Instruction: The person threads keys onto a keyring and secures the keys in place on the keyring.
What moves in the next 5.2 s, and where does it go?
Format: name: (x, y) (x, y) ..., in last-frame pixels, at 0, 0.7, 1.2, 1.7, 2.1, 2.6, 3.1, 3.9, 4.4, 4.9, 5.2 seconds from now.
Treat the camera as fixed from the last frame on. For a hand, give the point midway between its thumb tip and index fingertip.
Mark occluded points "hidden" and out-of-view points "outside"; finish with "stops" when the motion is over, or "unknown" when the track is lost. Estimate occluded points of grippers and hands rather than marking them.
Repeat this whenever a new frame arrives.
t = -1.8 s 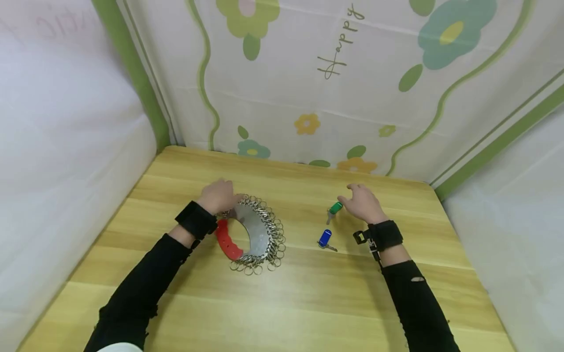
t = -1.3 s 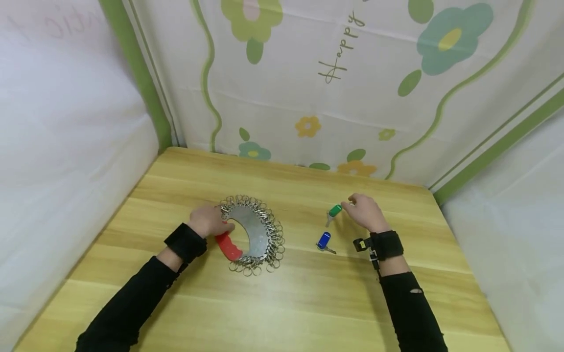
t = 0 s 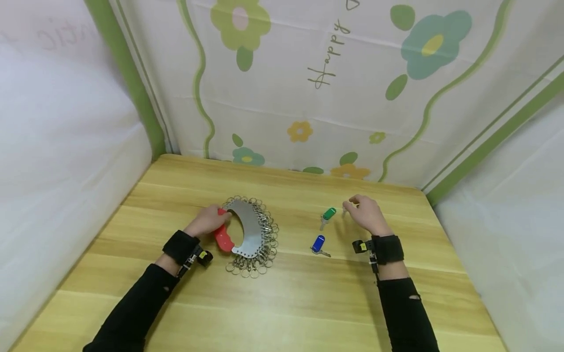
metal key organizer with red handle and many rings: (246, 234) (249, 223) (250, 209) (248, 203) (248, 202) (259, 212) (239, 216) stops
left hand: (224, 220) (236, 206) (237, 192) (235, 189) (238, 188) (247, 198) (223, 204) (232, 199) (255, 195) (262, 201) (264, 201)
right hand: (348, 202) (350, 205) (346, 205) (343, 206) (344, 207) (346, 208) (344, 208) (339, 209) (331, 215) (322, 220) (321, 218)

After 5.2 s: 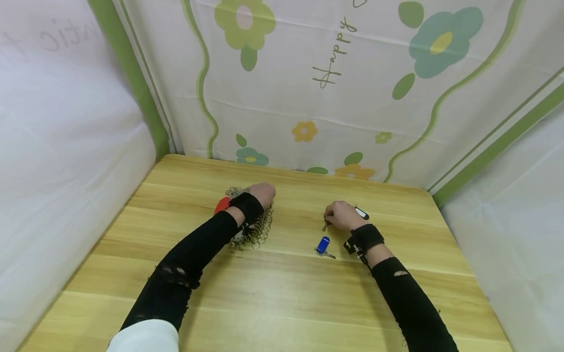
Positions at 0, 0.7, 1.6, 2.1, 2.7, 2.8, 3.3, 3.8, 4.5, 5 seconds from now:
key with green tag: (327, 222) (324, 218) (310, 216) (300, 209) (288, 200) (287, 200) (281, 199) stops
right hand: (326, 220) (324, 214) (308, 208) (294, 200) (282, 193) (280, 195) (274, 202) stops

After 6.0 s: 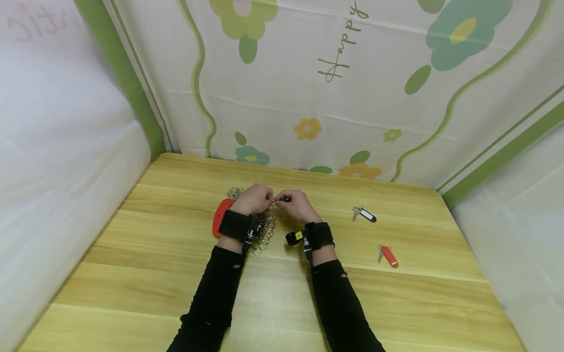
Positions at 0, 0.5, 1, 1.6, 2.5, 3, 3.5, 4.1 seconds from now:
key with green tag: (284, 200) (284, 201) (284, 200) (284, 199) (283, 211) (279, 214) stops

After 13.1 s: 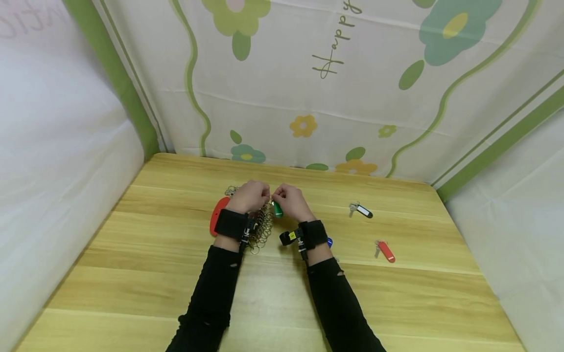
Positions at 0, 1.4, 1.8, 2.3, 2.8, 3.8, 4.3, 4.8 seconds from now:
key with green tag: (277, 209) (276, 211) (276, 210) (278, 207) (280, 201) (281, 201) stops
left hand: (267, 200) (268, 201) (267, 202) (269, 201) (259, 203) (255, 208) (266, 212) (271, 212)
right hand: (272, 197) (271, 198) (270, 199) (276, 201) (279, 200) (286, 196) (333, 197) (355, 202)

